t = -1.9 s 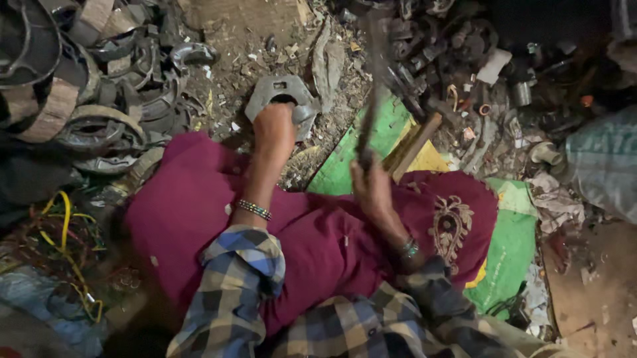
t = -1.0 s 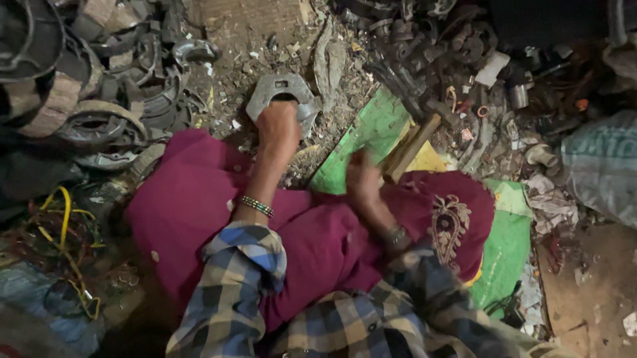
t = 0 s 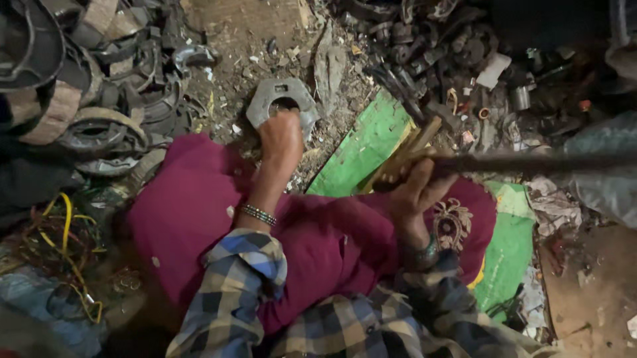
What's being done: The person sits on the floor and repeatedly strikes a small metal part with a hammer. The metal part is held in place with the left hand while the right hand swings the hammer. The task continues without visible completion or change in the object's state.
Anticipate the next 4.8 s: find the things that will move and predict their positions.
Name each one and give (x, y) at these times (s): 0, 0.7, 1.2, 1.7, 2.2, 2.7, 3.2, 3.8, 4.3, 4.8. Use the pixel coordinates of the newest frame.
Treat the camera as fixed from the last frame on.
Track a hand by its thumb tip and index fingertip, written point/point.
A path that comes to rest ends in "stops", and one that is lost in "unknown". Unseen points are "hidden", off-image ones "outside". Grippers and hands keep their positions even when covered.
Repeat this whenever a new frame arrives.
long curved metal blade: (527, 164) (477, 174) (521, 199) (521, 158) (510, 113) (409, 88) (335, 108) (349, 103) (345, 108) (329, 125)
right hand: (419, 168)/(416, 161) (366, 164)/(371, 156) (394, 168)/(401, 159) (404, 164)/(412, 159) (394, 152)/(394, 154) (373, 155)/(378, 151) (344, 170)/(353, 164) (353, 164)/(360, 158) (349, 170)/(357, 161) (348, 162)/(355, 155)

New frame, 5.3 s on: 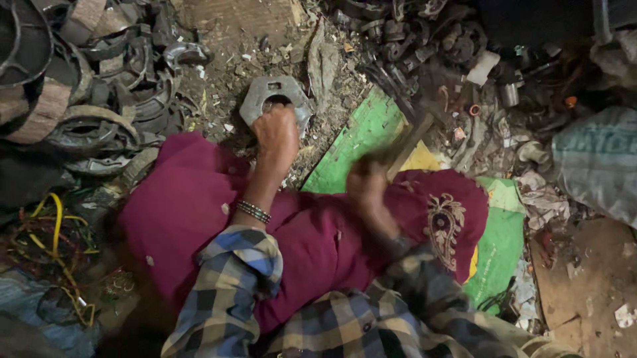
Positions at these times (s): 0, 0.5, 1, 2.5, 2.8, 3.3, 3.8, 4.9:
long curved metal blade: (418, 124) (515, 152) (513, 157) (352, 105) (506, 202) (517, 166) (478, 97) (452, 91)
right hand: (347, 164)/(352, 152) (383, 163)/(384, 154) (394, 160)/(402, 157) (354, 160)/(361, 154) (375, 171)/(380, 161) (383, 162)/(391, 156) (377, 158)/(377, 162) (374, 159)/(373, 157)

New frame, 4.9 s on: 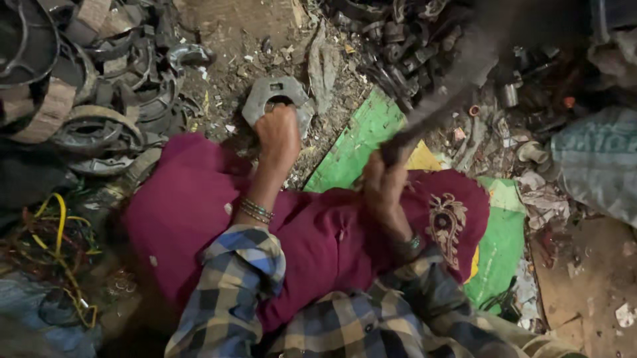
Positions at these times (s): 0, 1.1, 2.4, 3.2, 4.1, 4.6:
long curved metal blade: (453, 92) (410, 84) (350, 120) (350, 121) (474, 110) (472, 95)
small curved metal brake shoe: (300, 115) (300, 116) (283, 87) (288, 96) (292, 104) (293, 104)
left hand: (288, 115)/(291, 119) (286, 116)/(288, 119) (299, 101)/(268, 76) (290, 82)/(280, 84) (298, 92)/(291, 108) (296, 92)/(285, 111)
right hand: (375, 159)/(374, 158) (366, 157)/(373, 150) (335, 162)/(342, 159) (337, 164)/(339, 154) (367, 176)/(371, 165) (387, 168)/(395, 157)

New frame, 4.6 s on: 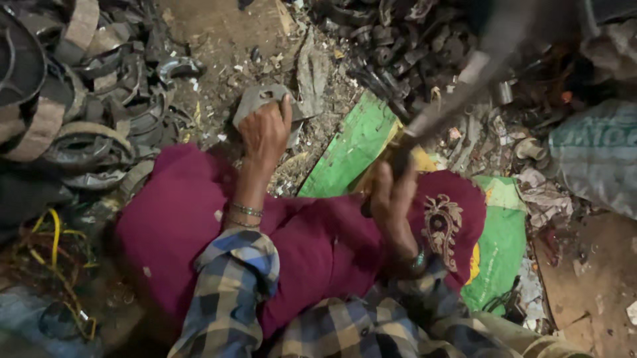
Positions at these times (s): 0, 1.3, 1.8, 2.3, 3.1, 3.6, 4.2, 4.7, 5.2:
long curved metal blade: (463, 94) (495, 205) (519, 134) (316, 118) (494, 113) (416, 82) (424, 86) (349, 108) (315, 119)
left hand: (288, 98)/(279, 117) (279, 96)/(276, 123) (270, 88)/(269, 109) (272, 94)/(269, 123) (275, 91)/(273, 116) (270, 86)/(270, 115) (269, 89)/(273, 123) (269, 94)/(268, 123) (271, 89)/(269, 118)
right hand: (382, 171)/(389, 159) (366, 180)/(371, 172) (390, 171)/(399, 159) (327, 179)/(336, 170) (372, 165)/(376, 158) (365, 162)/(369, 154) (362, 165)/(364, 160) (339, 172)/(346, 162) (333, 177)/(338, 169)

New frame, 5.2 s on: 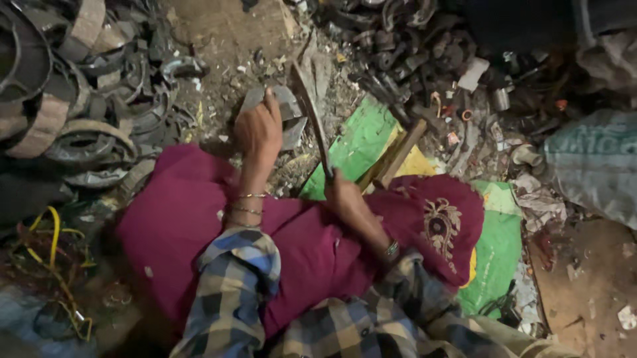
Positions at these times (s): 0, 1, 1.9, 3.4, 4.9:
long curved metal blade: (316, 121) (522, 203) (341, 123) (336, 131) (341, 120)
left hand: (273, 91)/(269, 119) (283, 93)/(280, 119) (261, 90)/(269, 125) (288, 125)/(275, 128) (292, 141)/(295, 142)
right hand: (332, 179)/(337, 171) (399, 173)/(398, 169) (334, 181)/(341, 171) (327, 172)/(335, 163) (328, 174)/(338, 164)

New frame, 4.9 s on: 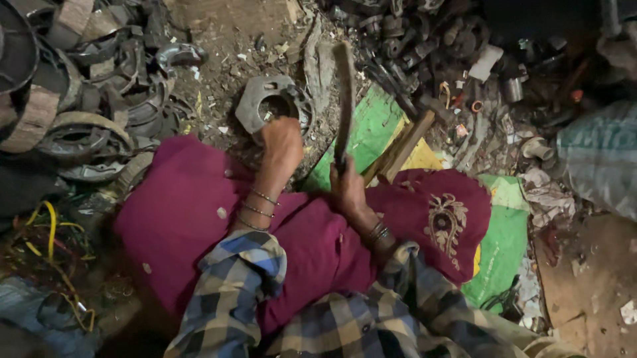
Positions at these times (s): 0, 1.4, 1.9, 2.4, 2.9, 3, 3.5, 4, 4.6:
long curved metal blade: (345, 109) (351, 125) (310, 117) (327, 114) (332, 112) (335, 108) (335, 113) stops
small curved metal brake shoe: (293, 107) (296, 107) (296, 109) (296, 107) (296, 107) (295, 105) (288, 121) (288, 109) (287, 110)
left hand: (295, 132)/(298, 132) (290, 128)/(293, 130) (289, 129)/(291, 129) (287, 130)/(290, 131) (288, 136)/(286, 131) (292, 133)/(285, 126) (285, 90)/(283, 99) (278, 104)/(272, 90) (277, 108)/(276, 89)

